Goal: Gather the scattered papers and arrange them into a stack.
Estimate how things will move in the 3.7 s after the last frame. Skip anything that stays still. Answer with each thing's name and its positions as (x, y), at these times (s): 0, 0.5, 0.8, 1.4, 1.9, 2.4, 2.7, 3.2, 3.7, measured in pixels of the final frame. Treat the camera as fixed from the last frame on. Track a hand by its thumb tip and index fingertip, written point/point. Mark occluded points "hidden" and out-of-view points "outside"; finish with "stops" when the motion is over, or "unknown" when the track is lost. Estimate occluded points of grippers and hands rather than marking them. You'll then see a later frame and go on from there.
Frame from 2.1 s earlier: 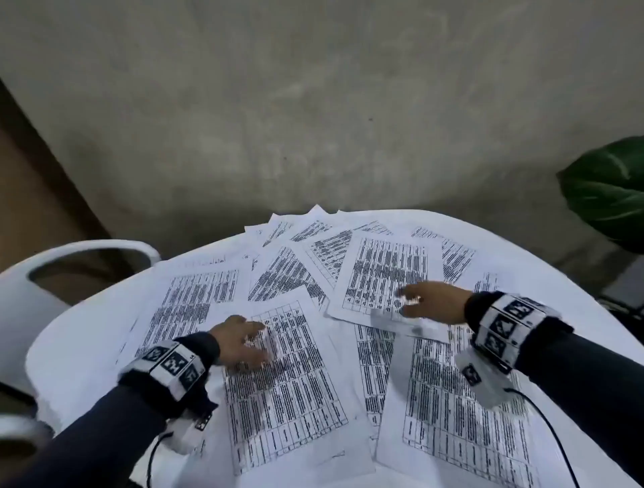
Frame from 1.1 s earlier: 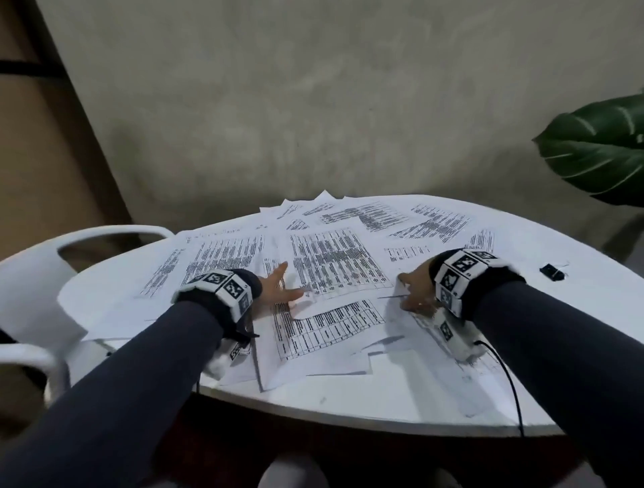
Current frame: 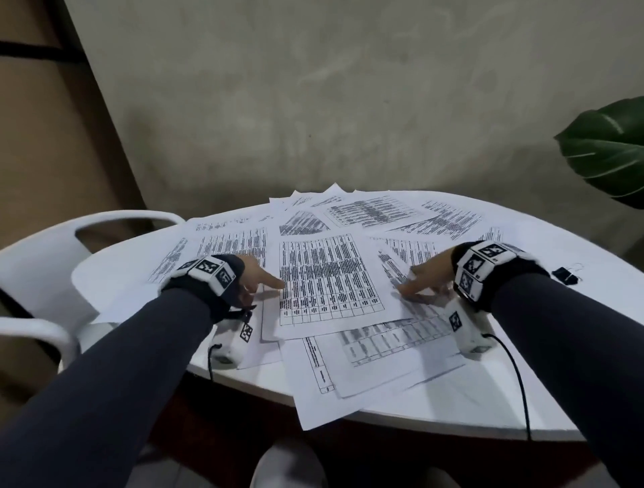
stack of printed papers: (334, 297) (350, 304) (359, 304) (380, 303) (361, 300) (366, 303) (364, 303) (382, 281) (399, 244)
left hand: (284, 292)/(265, 297) (300, 297)/(290, 282) (299, 292)/(301, 258) (281, 312)/(281, 276) (301, 316)/(301, 280) (285, 303)/(266, 311) (284, 290)/(271, 288) (297, 278)/(296, 276) (310, 286)/(295, 287)
right hand: (381, 294)/(422, 298) (399, 282)/(415, 268) (401, 296)/(438, 253) (425, 294)/(439, 286) (391, 295)/(407, 290) (404, 286)/(419, 288) (395, 288)/(406, 283) (419, 281)/(428, 269) (456, 247)/(448, 236)

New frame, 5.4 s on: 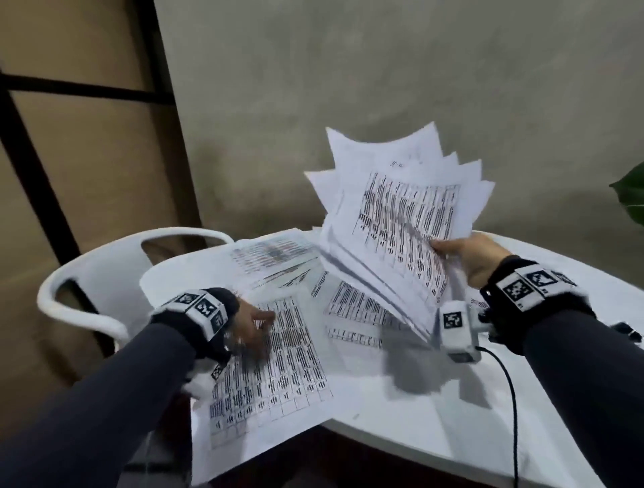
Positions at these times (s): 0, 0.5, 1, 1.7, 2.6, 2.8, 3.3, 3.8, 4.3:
stack of printed papers: (401, 229) (312, 331) (355, 312) (360, 307) (369, 308) (358, 305) (358, 322) (354, 320) (377, 247)
right hand: (421, 239)/(429, 251) (337, 321)/(351, 317) (392, 300)/(412, 297) (397, 297)/(413, 292) (406, 295)/(417, 301) (388, 294)/(405, 302) (391, 306)/(406, 304) (377, 310)/(394, 306) (416, 260)/(419, 256)

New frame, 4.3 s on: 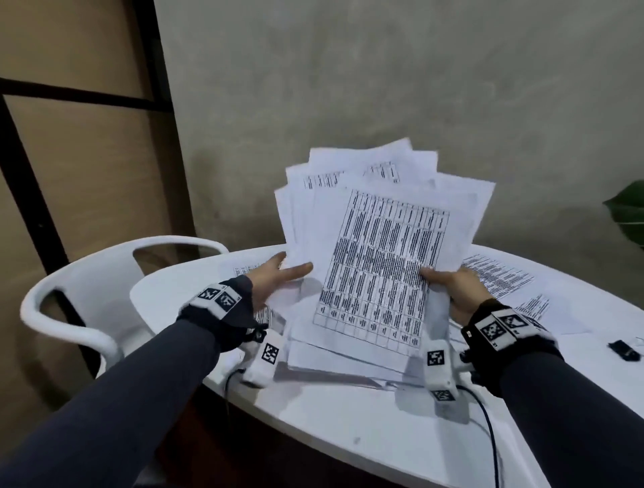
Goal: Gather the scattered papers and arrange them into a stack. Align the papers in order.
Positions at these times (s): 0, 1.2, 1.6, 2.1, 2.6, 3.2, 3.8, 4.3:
stack of printed papers: (377, 262) (324, 269) (324, 293) stops
loose bunch of printed sheets: hidden (422, 274) (417, 273) (394, 264) (396, 275) (426, 289) (393, 291) (452, 282)
left hand: (319, 265)/(301, 258) (297, 262)/(280, 262) (293, 290)/(276, 290) stops
right hand: (417, 275)/(420, 271) (431, 264)/(446, 254) (418, 310)/(431, 305) (395, 266)/(404, 253) (398, 278)/(399, 268) (440, 290)/(473, 308) (414, 293)/(441, 276) (467, 299)/(471, 298)

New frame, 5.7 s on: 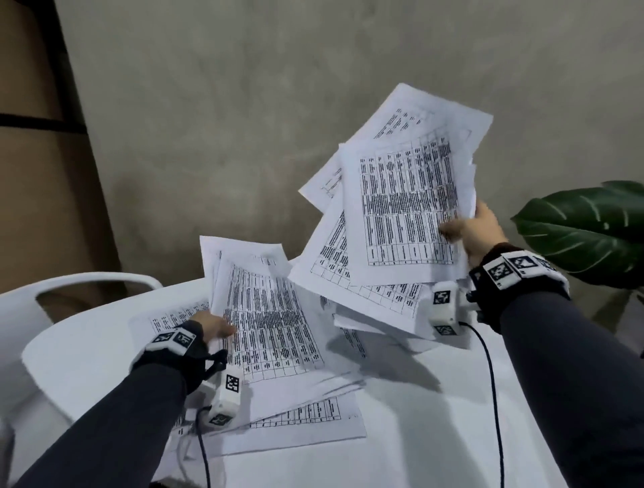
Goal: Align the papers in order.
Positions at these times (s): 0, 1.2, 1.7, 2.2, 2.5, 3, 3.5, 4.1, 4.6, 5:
stack of printed papers: (272, 327) (270, 357) (275, 356) (276, 417) (290, 350) (281, 290) (277, 280) (199, 385) (228, 384) (226, 380)
loose bunch of printed sheets: (397, 211) (354, 207) (373, 259) (300, 282) (303, 333) hidden hidden hidden hidden hidden
thin bunch of printed sheets: hidden hidden hidden hidden hidden hidden hidden (303, 347) (312, 351) (317, 349)
left hand: (236, 330)/(217, 330) (228, 367)/(218, 363) (241, 356)/(227, 354) (210, 348)/(207, 347) (236, 319)/(246, 338) (236, 330)/(241, 302) (249, 268)/(231, 248) (157, 373)/(141, 366) (185, 371)/(175, 366) (178, 368)/(166, 362)
right hand: (441, 230)/(448, 209) (375, 214)/(392, 213) (376, 253)/(389, 248) (328, 285)/(345, 285) (348, 351)/(362, 335) (321, 298)/(331, 297) (310, 255)/(321, 242) (311, 347)/(335, 344) (308, 365)/(328, 359) (333, 355)/(345, 356)

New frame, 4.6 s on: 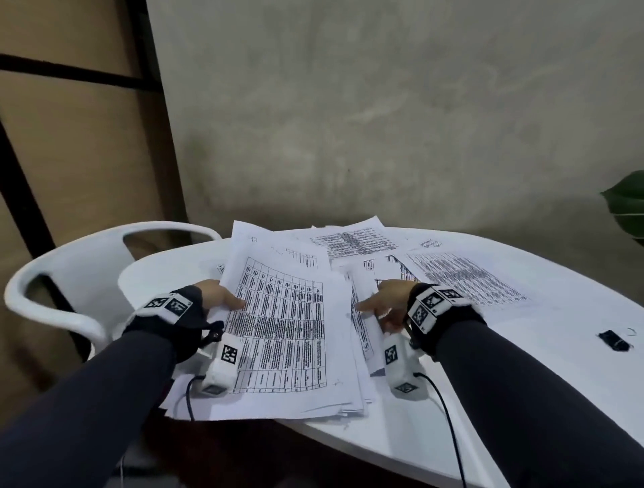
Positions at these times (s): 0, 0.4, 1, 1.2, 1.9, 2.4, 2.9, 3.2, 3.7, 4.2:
stack of printed papers: (282, 327) (280, 324) (292, 330) (287, 329) (305, 322) (320, 328) (323, 324) (323, 328) (324, 326) (337, 316)
thin bunch of printed sheets: (362, 307) (368, 305) (374, 303) (377, 304) (453, 249) (447, 270) (445, 283) (423, 298) (413, 162) (345, 297)
left hand: (247, 309)/(237, 305) (241, 305)/(229, 301) (254, 312)/(244, 315) (246, 310)/(230, 312) (262, 302)/(252, 299) (286, 299)/(273, 298) (283, 295)/(292, 302) (288, 305)/(281, 305) (290, 304)/(281, 305) (272, 254)/(276, 268)
right hand: (358, 319)/(377, 316) (383, 313)/(396, 314) (373, 318)/(389, 292) (385, 316)/(407, 310) (493, 221)/(502, 225) (480, 272)/(491, 269) (462, 302)/(480, 304) (466, 314)/(472, 303) (447, 185)/(487, 135) (384, 315)/(399, 285)

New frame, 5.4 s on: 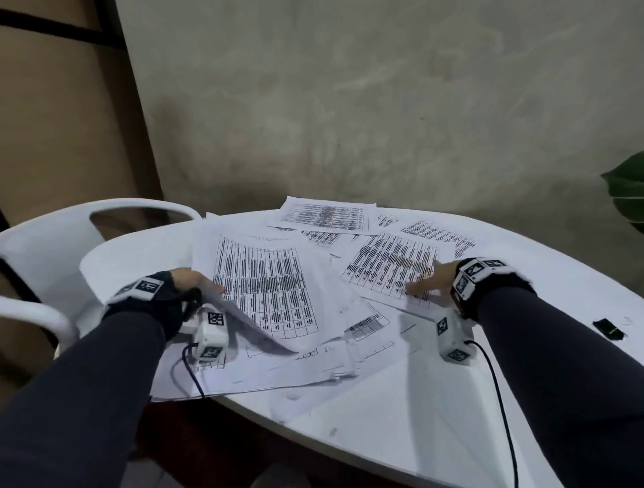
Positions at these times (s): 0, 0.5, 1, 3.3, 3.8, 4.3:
stack of printed papers: (267, 302) (285, 307) (306, 314) (297, 315) (283, 287) (288, 301)
printed sheet with table: (390, 268) (377, 281) (396, 287) (377, 263) (405, 311) (389, 291)
right hand: (394, 287)/(437, 272) (404, 302)/(423, 285) (413, 311)/(447, 261) (373, 297)/(374, 301) (402, 313)/(416, 315) (397, 336)/(405, 316)

